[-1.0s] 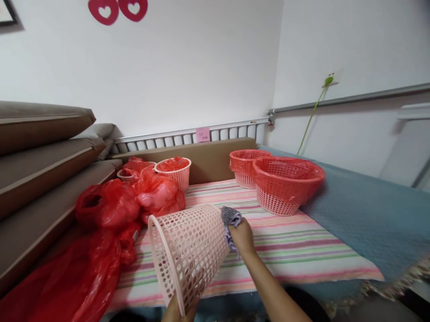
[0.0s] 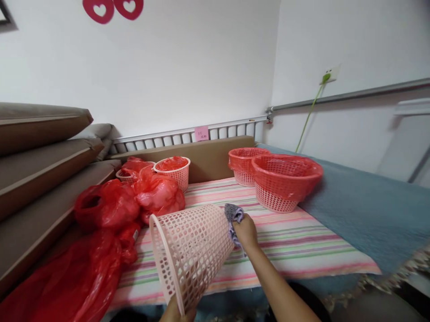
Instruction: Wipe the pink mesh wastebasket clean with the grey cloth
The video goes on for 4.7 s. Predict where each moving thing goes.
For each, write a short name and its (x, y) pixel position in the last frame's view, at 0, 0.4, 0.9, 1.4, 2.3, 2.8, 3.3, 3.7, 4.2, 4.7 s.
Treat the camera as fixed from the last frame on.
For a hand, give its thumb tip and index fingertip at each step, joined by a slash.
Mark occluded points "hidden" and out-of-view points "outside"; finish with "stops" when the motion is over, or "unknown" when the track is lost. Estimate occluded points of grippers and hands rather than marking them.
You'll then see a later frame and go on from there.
grey cloth: (233, 218) (228, 223) (175, 267) (215, 224) (177, 257) (223, 213) (176, 249) (218, 220) (222, 219) (224, 219)
left hand: (200, 300)/(205, 277) (201, 296)/(204, 269) (200, 302)/(203, 282) (199, 304)/(203, 273) (202, 285)/(196, 252) (201, 297)/(201, 258) (206, 295)/(208, 270) (203, 309)/(205, 263) (203, 278)/(194, 236) (202, 279)/(197, 248)
right hand: (235, 220)/(233, 217) (231, 226)/(229, 218) (190, 268)/(178, 250) (216, 228)/(212, 220) (187, 258)/(177, 244) (226, 213)/(225, 213) (184, 253)/(173, 240) (220, 223)/(217, 218) (218, 225)/(218, 223) (225, 221)/(222, 215)

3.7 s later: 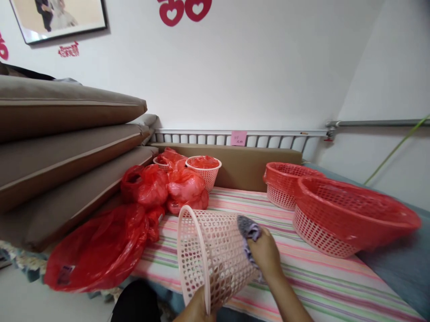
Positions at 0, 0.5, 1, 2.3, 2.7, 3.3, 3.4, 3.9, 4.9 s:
pink mesh wastebasket: (215, 253) (215, 251) (219, 251) (222, 244) (219, 249) (221, 247) (222, 248) (219, 250) (220, 245)
grey cloth: (249, 233) (254, 233) (255, 234) (212, 252) (258, 232) (225, 237) (212, 244) (256, 230) (266, 236)
left hand: (231, 318)/(234, 272) (236, 287)/(226, 240) (232, 287)/(224, 253) (227, 287)/(225, 252) (232, 292)/(222, 247) (231, 290)/(226, 255) (233, 292)/(230, 261) (232, 297)/(227, 255) (228, 284)/(217, 248)
right hand: (251, 237)/(247, 230) (249, 238)/(248, 235) (257, 236)/(254, 229) (217, 261)/(210, 239) (259, 234)/(259, 232) (226, 243)/(224, 235) (216, 250)/(211, 237) (259, 234)/(257, 228) (268, 240)/(266, 234)

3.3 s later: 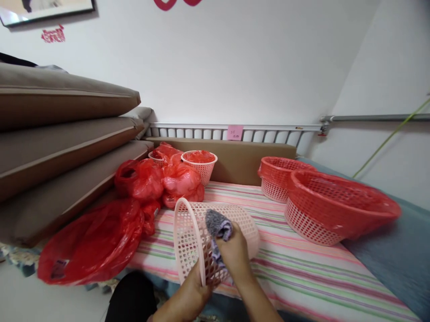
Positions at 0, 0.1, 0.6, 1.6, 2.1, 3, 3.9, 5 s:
grey cloth: (218, 229) (205, 236) (248, 222) (258, 227) (211, 239) (202, 248) (209, 236) (247, 229)
left hand: (222, 279)/(219, 246) (224, 281)/(222, 251) (223, 285)/(219, 246) (220, 273)/(211, 240) (216, 278)/(215, 251) (220, 270)/(221, 253) (227, 288)/(220, 250) (221, 272)/(218, 242)
right hand: (219, 235)/(217, 227) (209, 242)/(204, 229) (252, 226)/(250, 220) (259, 231)/(258, 226) (221, 242)/(215, 226) (206, 259)/(200, 237) (218, 242)/(212, 225) (247, 232)/(247, 225)

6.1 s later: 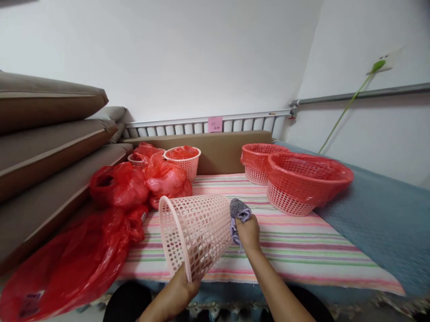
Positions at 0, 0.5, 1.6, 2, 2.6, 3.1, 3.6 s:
grey cloth: (239, 214) (205, 225) (214, 222) (240, 217) (186, 250) (236, 212) (182, 253)
left hand: (207, 270)/(207, 242) (203, 269)/(205, 250) (207, 265)/(200, 237) (209, 272)/(205, 238) (206, 268)/(206, 256) (201, 270)/(199, 239) unknown
right hand: (238, 216)/(239, 215) (213, 230)/(207, 217) (220, 229)/(215, 217) (239, 219)/(240, 217) (192, 253)/(186, 236) (238, 214)/(238, 212) (185, 261)/(175, 244)

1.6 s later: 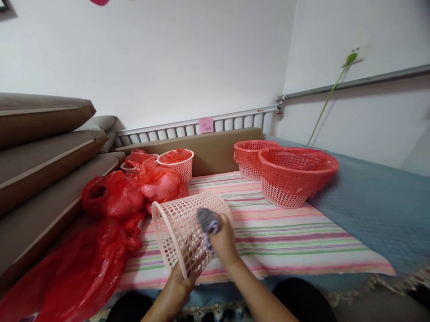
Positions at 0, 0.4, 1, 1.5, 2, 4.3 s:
pink mesh wastebasket: (191, 231) (190, 235) (189, 229) (187, 237) hidden (224, 246)
grey cloth: (208, 224) (234, 216) (179, 255) (230, 212) (175, 258) (172, 205)
left hand: (202, 268)/(195, 240) (204, 274)/(200, 241) (202, 271)/(202, 258) (196, 274)/(193, 242) unknown
right hand: (214, 230)/(208, 218) (234, 218)/(234, 216) (186, 257)/(179, 241) (233, 213)/(233, 211) (179, 266)/(168, 250) (186, 206)/(182, 202)

